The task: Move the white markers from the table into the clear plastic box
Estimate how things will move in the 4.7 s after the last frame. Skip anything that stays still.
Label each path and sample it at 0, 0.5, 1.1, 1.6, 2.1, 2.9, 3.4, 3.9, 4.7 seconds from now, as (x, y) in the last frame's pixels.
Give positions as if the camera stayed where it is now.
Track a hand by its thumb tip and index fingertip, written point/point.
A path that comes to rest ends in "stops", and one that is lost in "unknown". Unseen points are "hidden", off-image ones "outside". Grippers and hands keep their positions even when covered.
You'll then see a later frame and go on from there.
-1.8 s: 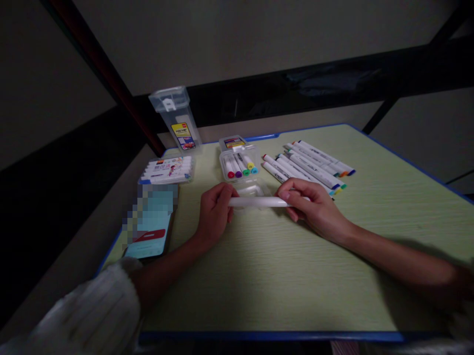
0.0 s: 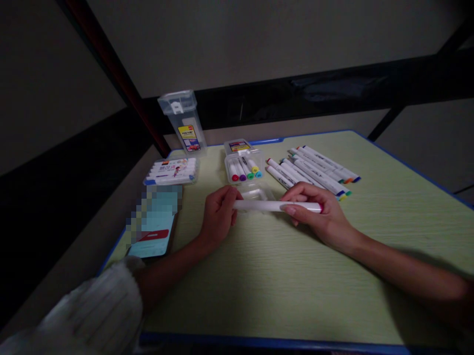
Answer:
right hand: (281, 208)/(283, 207) (285, 196)/(284, 209) (283, 201)/(281, 206) (281, 203)/(280, 211) (281, 203)/(282, 215) (280, 204)/(282, 215) (281, 198)/(285, 215) (281, 203)/(286, 207) (283, 199)/(286, 208)

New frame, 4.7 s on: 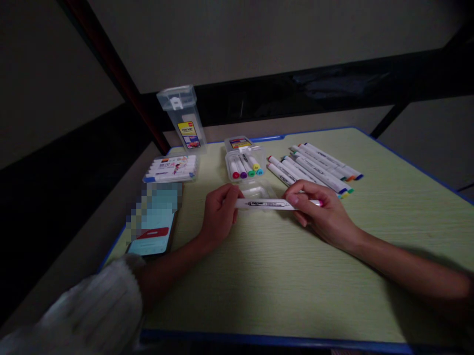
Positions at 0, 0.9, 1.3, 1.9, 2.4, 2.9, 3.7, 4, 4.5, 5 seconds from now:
white marker with pink ends: (276, 204) (272, 205) (278, 204) (272, 205) (270, 204) (272, 206) (266, 204) stops
left hand: (239, 184)/(242, 204) (240, 186)/(243, 204) (239, 186)/(241, 204) (239, 186)/(241, 193) (243, 189)/(240, 193) (238, 185)/(243, 201) (239, 187)/(235, 187) (239, 188)/(233, 185) (239, 188)/(235, 186) (239, 189)/(241, 197)

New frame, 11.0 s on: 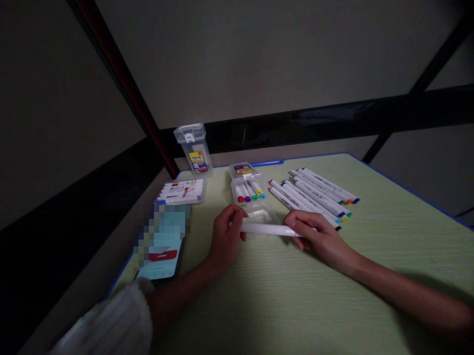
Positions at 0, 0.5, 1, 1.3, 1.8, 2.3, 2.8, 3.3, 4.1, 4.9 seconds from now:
right hand: (283, 220)/(290, 238) (283, 220)/(290, 238) (283, 220)/(291, 239) (283, 221)/(293, 242) (283, 221)/(293, 241) (284, 221)/(292, 241) (283, 221)/(291, 240) (282, 222)/(289, 239) (280, 226)/(281, 229) (273, 243)/(275, 242)

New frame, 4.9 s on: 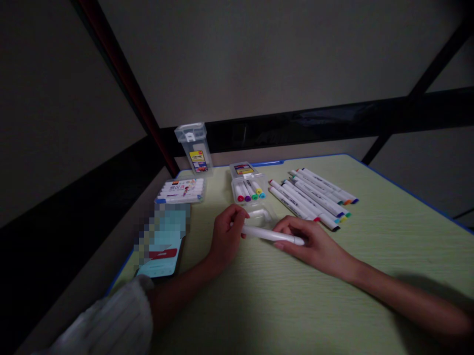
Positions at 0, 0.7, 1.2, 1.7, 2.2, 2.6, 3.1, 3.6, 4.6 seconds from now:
white marker with pink ends: (267, 235) (268, 232) (272, 225) (278, 215) (274, 218) (275, 246) (258, 229) (254, 216) (250, 190)
left hand: (246, 212)/(248, 221) (243, 208)/(248, 218) (241, 208)/(243, 213) (254, 217)/(250, 217) (264, 231)/(259, 226) (271, 278)/(278, 269) (266, 270)/(277, 249) (258, 246)/(266, 233) (246, 211)/(254, 189)
right hand: (273, 242)/(275, 241) (274, 237)/(275, 238) (280, 225)/(285, 225) (293, 211)/(294, 212) (296, 204)/(289, 209) (287, 210)/(286, 221) (283, 214)/(282, 219) (283, 217)/(282, 219) (281, 219)/(280, 221)

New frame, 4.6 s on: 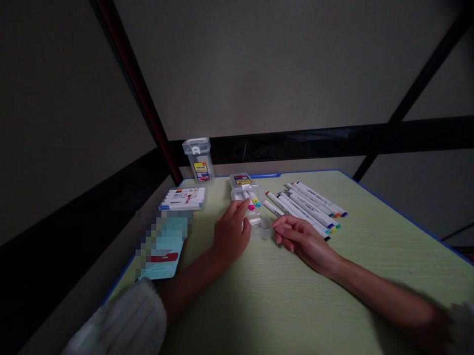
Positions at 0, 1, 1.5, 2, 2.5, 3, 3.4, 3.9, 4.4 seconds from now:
white marker with red ends: (284, 207) (284, 207) (284, 207) (284, 207) (284, 207) (284, 207) (284, 207) (285, 201) (269, 227)
left hand: (244, 219)/(252, 200) (241, 225)/(248, 221) (239, 216)/(241, 204) (252, 227)/(252, 227) (249, 236)/(250, 236) (251, 234)/(252, 236) (249, 233)/(245, 238) (243, 224)/(245, 224) (231, 209)/(237, 211)
right hand: (275, 228)/(274, 230) (287, 225)/(293, 221) (282, 226)/(280, 219) (281, 231)/(274, 214) (277, 236)/(268, 228) (287, 227)/(286, 221) (290, 224)/(293, 220) (293, 215)/(297, 219) (276, 228)/(279, 232)

